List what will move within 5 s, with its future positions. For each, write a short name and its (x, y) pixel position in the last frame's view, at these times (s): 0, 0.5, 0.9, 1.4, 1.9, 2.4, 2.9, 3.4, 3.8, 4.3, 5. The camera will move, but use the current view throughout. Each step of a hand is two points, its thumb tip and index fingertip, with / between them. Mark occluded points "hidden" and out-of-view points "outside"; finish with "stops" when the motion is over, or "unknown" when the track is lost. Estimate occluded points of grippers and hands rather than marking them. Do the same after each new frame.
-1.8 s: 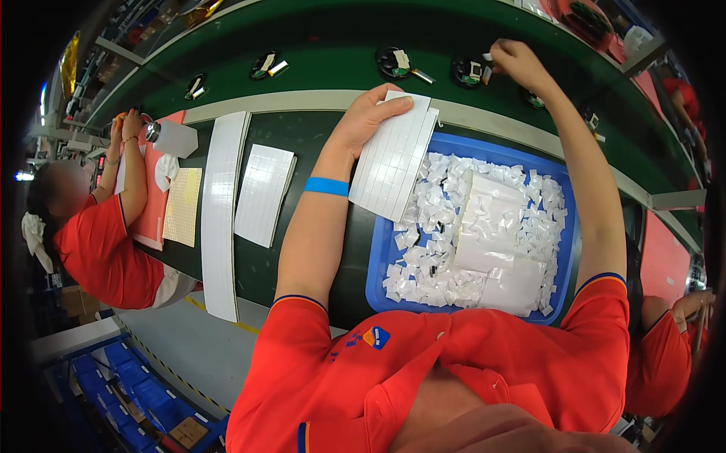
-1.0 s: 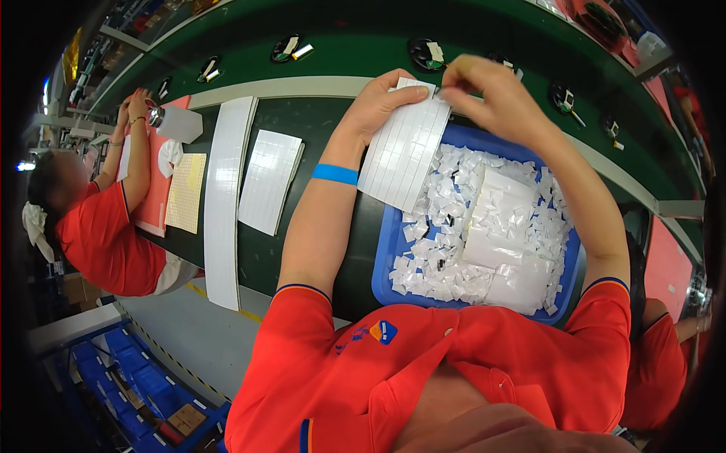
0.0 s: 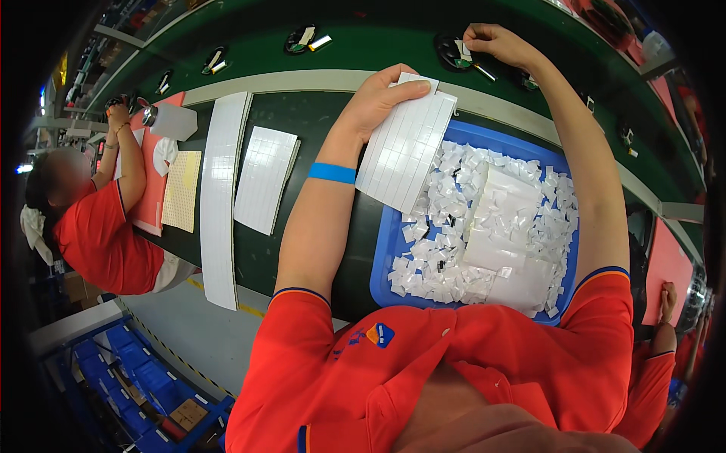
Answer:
small white adhesive pad: (466, 49) (477, 57) (488, 59) (509, 67) (509, 67) hidden hidden hidden hidden hidden hidden
small white adhesive pad: hidden hidden hidden hidden hidden (430, 85) (383, 27) (392, 33) (401, 36) (412, 37) (434, 41)
right hand: (466, 45)/(467, 46) (482, 52)/(478, 45) (495, 56)/(494, 51) (507, 54)/(510, 58) (499, 131)/(517, 133) (440, 86)/(453, 80) (385, 22)/(389, 22) (393, 31)/(395, 30) (406, 35)/(416, 31) (419, 37)/(421, 33) (490, 120)/(514, 133)

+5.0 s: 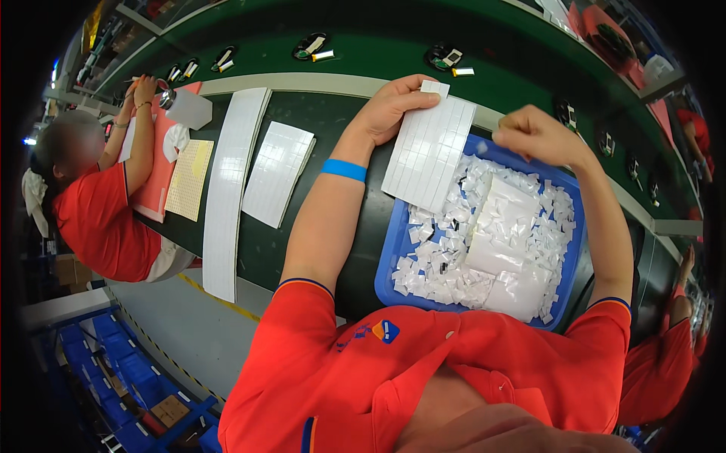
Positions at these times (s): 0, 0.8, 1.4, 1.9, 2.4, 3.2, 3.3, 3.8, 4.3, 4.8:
small white adhesive pad: hidden hidden (367, 37) (361, 45) (374, 49) (392, 47) (394, 47) (405, 53) (417, 53) (430, 57)
right hand: (499, 135)/(520, 148) (460, 98)/(470, 94) (371, 32)/(376, 35) (364, 41)/(368, 44) (377, 44)/(384, 47) (395, 41)/(398, 45) (396, 42)/(400, 46) (407, 48)/(413, 49) (424, 50)/(436, 48) (436, 57)/(432, 54)

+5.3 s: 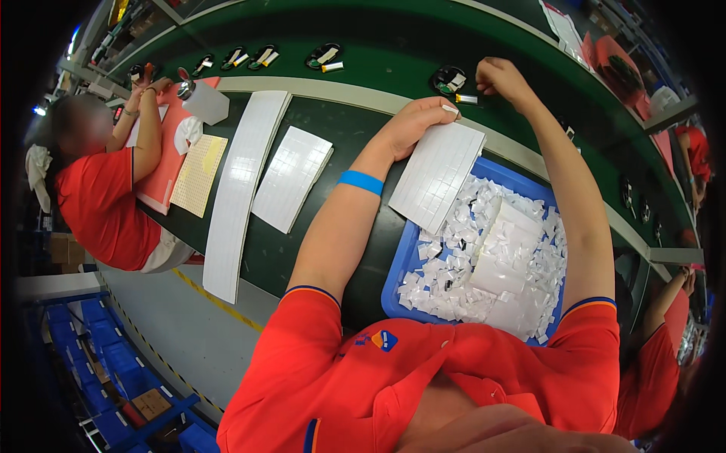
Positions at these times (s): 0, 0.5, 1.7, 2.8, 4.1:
white gridded adhesive pad sheet: (438, 174) (430, 174) (429, 173) stops
small white adhesive pad: (450, 109) (458, 114) (460, 120) (384, 63) hidden
right hand: (478, 68)/(479, 79) (470, 86)/(475, 82) (472, 123)/(471, 114) (386, 59)/(392, 62) (418, 71)/(420, 69)

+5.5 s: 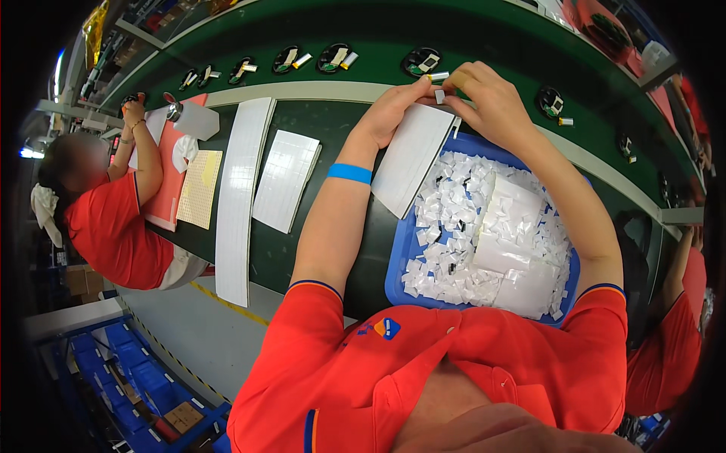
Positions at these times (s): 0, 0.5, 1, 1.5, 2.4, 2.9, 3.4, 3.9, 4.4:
white gridded adhesive pad sheet: (414, 157) (413, 150) (425, 147) (424, 149) (425, 146) (424, 148) (428, 145) (429, 138) (507, 150)
small white adhesive pad: (439, 96) (400, 68) (370, 50) (378, 56) (399, 64) (407, 67) (429, 64) (429, 64) hidden
left hand: (426, 77)/(445, 93) (421, 75)/(439, 81) (439, 114)/(449, 101) (441, 112)/(447, 102) (442, 112)/(448, 99) (441, 113)/(447, 101) (439, 106)/(441, 99) (436, 96)/(435, 85) (503, 164)/(507, 136)
right hand: (453, 99)/(453, 88) (451, 78)/(453, 72) (370, 45)/(373, 47) (377, 53)/(379, 53) (406, 56)/(402, 53) (417, 61)/(416, 59) (460, 49)/(465, 62) (495, 154)/(496, 154) (530, 172)/(545, 161)

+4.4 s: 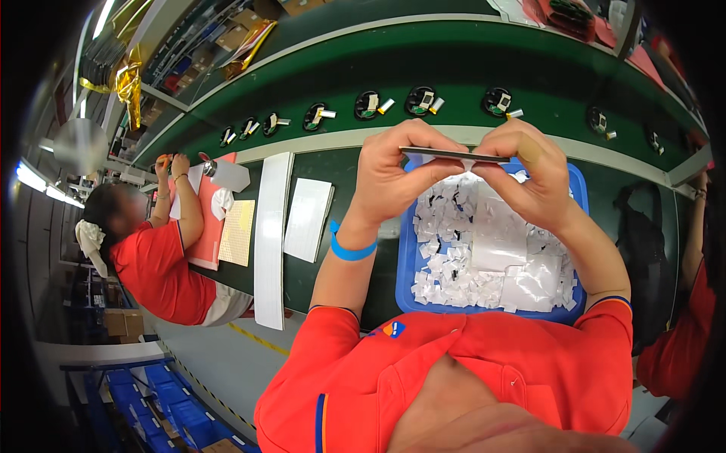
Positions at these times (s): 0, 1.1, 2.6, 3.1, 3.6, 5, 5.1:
white gridded adhesive pad sheet: (454, 156) (438, 181) (465, 182) (462, 186) (459, 184) (448, 196) (449, 195)
left hand: (456, 168)/(450, 145) (440, 156)/(447, 113) (452, 182)/(451, 124) (448, 195)/(448, 121) (452, 192)/(452, 147) (460, 155)/(465, 143) (460, 148)/(465, 137)
right hand: (481, 168)/(486, 155) (466, 143)/(441, 171) (477, 150)/(477, 167) (475, 167)/(482, 186) (475, 155)/(477, 173) (494, 158)/(500, 150) (501, 146)/(507, 139)

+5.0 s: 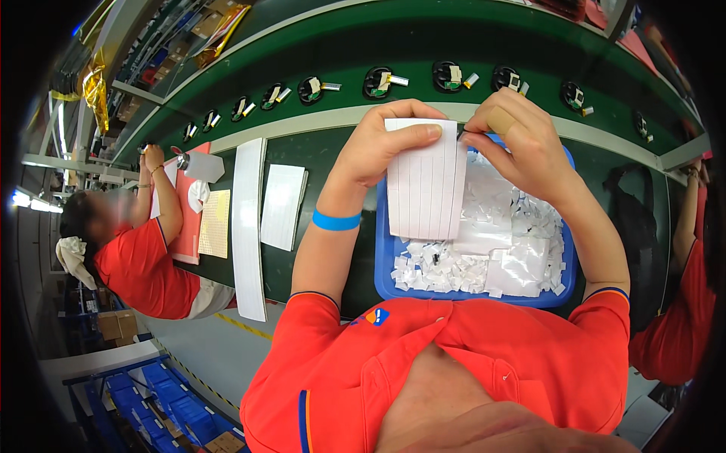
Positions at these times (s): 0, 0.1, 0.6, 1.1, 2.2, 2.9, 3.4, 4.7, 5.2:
white gridded adhesive pad sheet: (425, 178) (427, 177) (447, 156) (445, 160) (447, 160) (439, 111) (439, 113) (438, 161) (440, 161)
small white adhesive pad: (462, 131) (465, 126) (476, 69) (481, 76) (507, 80) hidden hidden hidden hidden
small white adhesive pad: hidden hidden hidden hidden hidden hidden (475, 96) (491, 83) (500, 84)
left hand: (438, 134)/(443, 121) (437, 126)/(443, 114) (454, 119)/(458, 105) (451, 122)/(455, 108) (452, 119)/(458, 106) (434, 69)/(442, 70) (437, 70)/(442, 71) (444, 115)/(454, 107) (445, 115)/(455, 108)
right hand: (475, 137)/(482, 128) (482, 124)/(489, 116) (480, 64)/(481, 67) (481, 70)/(485, 74) (517, 70)/(521, 76) (468, 83)/(469, 75) (479, 88)/(478, 85) (492, 75)/(495, 79) (506, 75)/(513, 73)

